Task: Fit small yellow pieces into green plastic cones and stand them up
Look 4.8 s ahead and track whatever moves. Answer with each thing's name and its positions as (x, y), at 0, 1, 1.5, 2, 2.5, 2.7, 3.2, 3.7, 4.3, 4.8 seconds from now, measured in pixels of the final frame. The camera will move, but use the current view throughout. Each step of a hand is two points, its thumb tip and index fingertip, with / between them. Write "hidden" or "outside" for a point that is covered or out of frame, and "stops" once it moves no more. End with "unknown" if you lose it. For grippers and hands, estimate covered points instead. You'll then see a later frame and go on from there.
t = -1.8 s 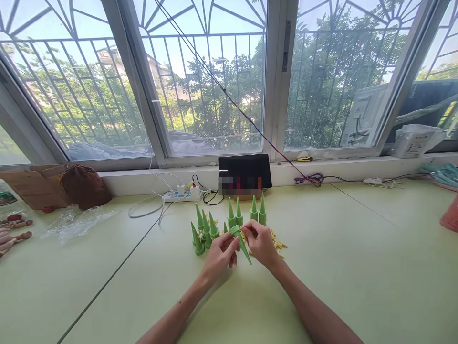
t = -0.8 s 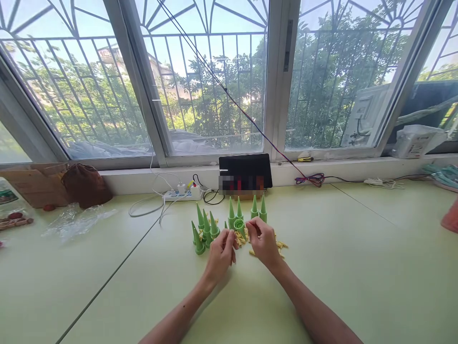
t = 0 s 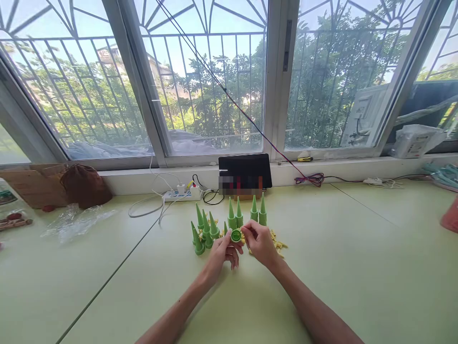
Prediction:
left hand: (232, 231)/(243, 247) (239, 240)/(240, 237) (236, 234)/(236, 231) (231, 231)/(237, 257) (240, 239)/(238, 254) (243, 243)/(237, 255) (239, 241)/(240, 247) (229, 228)/(241, 256) (236, 233)/(239, 249) (242, 241)/(244, 242)

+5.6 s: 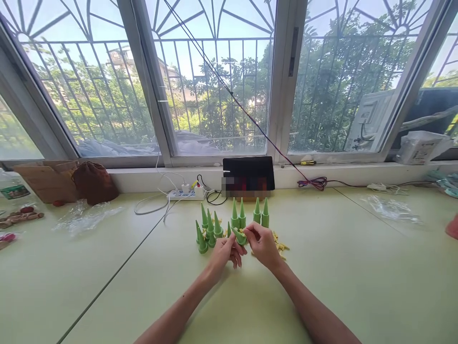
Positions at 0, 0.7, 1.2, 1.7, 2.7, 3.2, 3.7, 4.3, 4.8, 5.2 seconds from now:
left hand: (239, 233)/(243, 256) (240, 233)/(245, 253) (241, 235)/(242, 251) (242, 237)/(237, 251) (243, 238)/(235, 254) (245, 241)/(238, 252) (245, 242)/(243, 245) (238, 235)/(237, 230) (231, 227)/(244, 247) (235, 228)/(246, 248)
right hand: (246, 230)/(247, 238) (245, 230)/(246, 238) (244, 230)/(245, 237) (243, 229)/(244, 236) (243, 228)/(243, 235) (243, 228)/(244, 235) (243, 228)/(245, 236) (244, 229)/(242, 229) stops

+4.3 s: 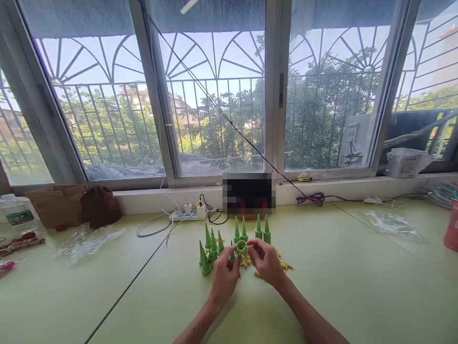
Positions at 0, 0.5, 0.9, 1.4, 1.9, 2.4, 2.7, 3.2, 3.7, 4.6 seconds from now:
green plastic cone: (242, 248) (243, 252) (243, 256) (244, 257) (247, 256) (249, 250) (250, 249) (247, 255) (247, 257) (249, 262)
left hand: (243, 254)/(241, 249) (236, 246)/(249, 267) (239, 247)/(252, 267) (243, 251)/(248, 267) (248, 257)/(247, 268) (249, 257)/(251, 251) (244, 250)/(247, 268) (245, 250)/(251, 271) (247, 252)/(249, 267) (252, 257)/(250, 264)
right hand: (248, 248)/(246, 248) (251, 251)/(248, 251) (253, 252)/(247, 249) (253, 253)/(249, 257) (254, 252)/(256, 262) (256, 250)/(260, 264) (258, 247)/(258, 257) (254, 252)/(254, 262) (254, 252)/(257, 263) (255, 251)/(261, 264)

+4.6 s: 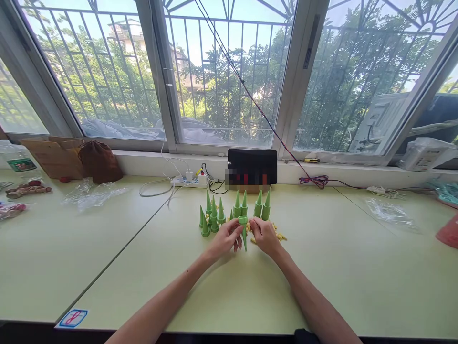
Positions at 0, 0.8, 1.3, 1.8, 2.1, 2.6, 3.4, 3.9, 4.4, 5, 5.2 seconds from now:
green plastic cone: (244, 229) (243, 229) (244, 227) (243, 223) (240, 222) (242, 224) (244, 223) (245, 222) (245, 220) (244, 224) (243, 226)
left hand: (247, 226)/(244, 232) (246, 224)/(242, 233) (247, 223)/(245, 229) (238, 215)/(244, 237) (236, 215)/(245, 237) (239, 217)/(246, 232) (245, 225)/(249, 223) (244, 227)/(249, 219) (243, 221)/(243, 226) (242, 220)/(247, 236) (244, 222)/(247, 234)

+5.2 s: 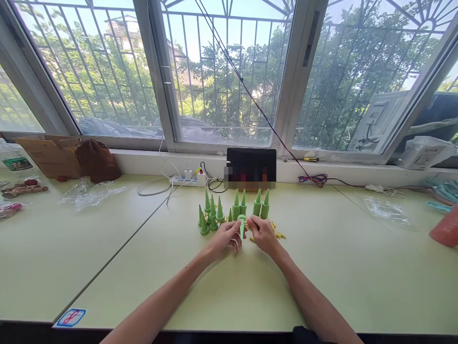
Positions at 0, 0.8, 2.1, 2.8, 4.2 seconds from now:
right hand: (249, 221)/(251, 231) (248, 221)/(253, 232) (243, 229)/(250, 234) stops

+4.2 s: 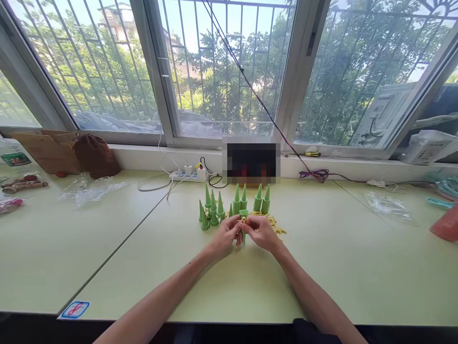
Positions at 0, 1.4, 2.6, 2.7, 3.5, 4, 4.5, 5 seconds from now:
green plastic cone: (244, 223) (244, 222) (240, 227) (240, 228) (238, 230) (238, 225) stops
left hand: (247, 222)/(241, 229) (247, 219)/(246, 228) (243, 230)/(243, 220) (242, 231)/(242, 220) (242, 225)/(246, 222) (248, 244)/(259, 249) (248, 247)/(257, 253) (250, 249)/(257, 255)
right hand: (240, 225)/(251, 232) (246, 216)/(250, 226) (247, 220)/(250, 231) (246, 220)/(251, 231) (256, 211)/(255, 218) (252, 219)/(246, 219) (250, 221)/(243, 222) (249, 223)/(243, 224)

